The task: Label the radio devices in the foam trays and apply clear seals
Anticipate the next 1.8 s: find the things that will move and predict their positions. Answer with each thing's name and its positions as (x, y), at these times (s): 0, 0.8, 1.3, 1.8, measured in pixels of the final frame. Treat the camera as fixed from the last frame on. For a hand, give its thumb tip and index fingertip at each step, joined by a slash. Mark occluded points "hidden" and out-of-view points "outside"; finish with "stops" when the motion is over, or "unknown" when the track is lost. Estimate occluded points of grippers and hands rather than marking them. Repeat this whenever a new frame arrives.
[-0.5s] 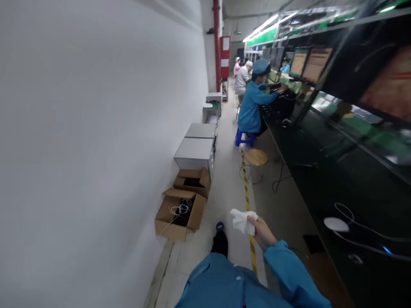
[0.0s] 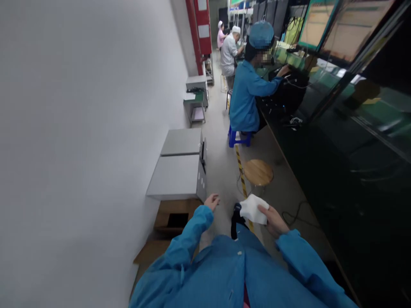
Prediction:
white wiping cloth: (222, 213) (205, 106) (205, 73) (198, 66)
left hand: (221, 195)/(220, 195) (204, 104)/(205, 110) (204, 73)/(204, 75) (198, 65)/(199, 67)

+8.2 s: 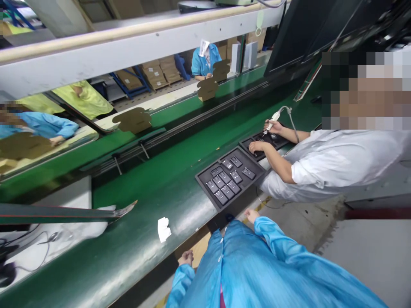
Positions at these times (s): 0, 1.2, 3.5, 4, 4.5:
black foam tray with four radios: (265, 143) (265, 143) hidden (207, 164) hidden
left hand: (197, 249)/(195, 250) (199, 256)/(197, 256) (223, 175)/(222, 177) (202, 196)/(204, 191) unknown

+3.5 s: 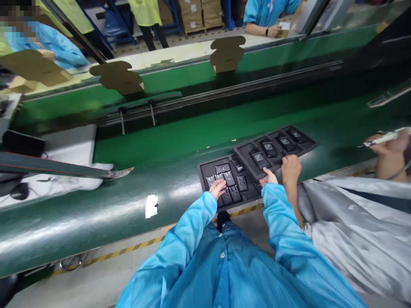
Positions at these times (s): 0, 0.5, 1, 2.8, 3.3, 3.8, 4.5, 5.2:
black foam tray with four radios: hidden (209, 166) hidden outside outside outside outside outside
left hand: (225, 181)/(224, 181) (193, 197)/(198, 191) unknown

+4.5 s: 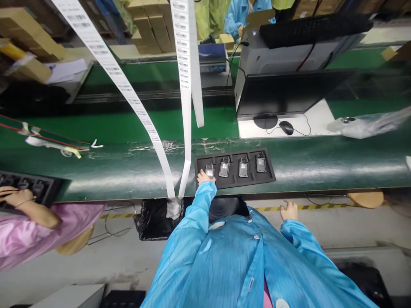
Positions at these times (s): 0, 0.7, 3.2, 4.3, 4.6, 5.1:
left hand: (213, 178)/(201, 170) (212, 179)/(201, 169) (252, 170)/(256, 156) (258, 174)/(261, 152) (260, 175)/(262, 153) (248, 185)/(246, 173)
right hand: (282, 205)/(284, 200) (278, 206)/(278, 203) (295, 214)/(298, 214) (295, 218)/(296, 217) (296, 220)/(297, 218) (284, 204)/(286, 204)

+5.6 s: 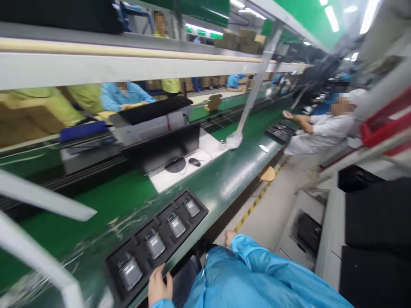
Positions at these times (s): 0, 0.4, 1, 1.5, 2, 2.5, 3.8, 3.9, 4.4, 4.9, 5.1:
narrow barcode label strip: (29, 252) (29, 252) (29, 252) (61, 174) (18, 185) outside outside outside outside (8, 253) (8, 253)
left hand: (168, 273)/(168, 263) outside outside outside outside (6, 230)/outside outside outside outside outside outside
right hand: (223, 233)/(224, 232) (200, 233)/(198, 233) (66, 270)/(84, 246) (38, 283)/(58, 270) outside (63, 279)/(72, 269) outside outside outside (12, 282)/(28, 268) outside

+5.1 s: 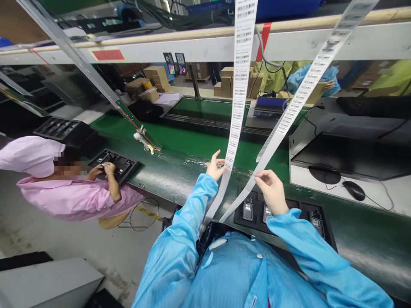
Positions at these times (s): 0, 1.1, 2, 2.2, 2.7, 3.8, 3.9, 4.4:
wide barcode label strip: (237, 107) (239, 124) (224, 144) (226, 148) (225, 147) (227, 148) (229, 148) (236, 140)
small white barcode sticker: (252, 175) (246, 172) (253, 198) stops
left hand: (225, 167)/(219, 150) (241, 186)/(239, 176) (223, 179)/(220, 173) (223, 180)/(220, 173) (222, 180)/(219, 173) (222, 181)/(220, 174) (224, 181)/(221, 174) (235, 186)/(232, 170)
right hand: (256, 178)/(259, 177) (248, 184)/(253, 171) (257, 204)/(260, 201) (255, 203)/(258, 200) (254, 201)/(257, 199) (257, 201)/(261, 199) (262, 201)/(264, 198) (259, 185)/(261, 180)

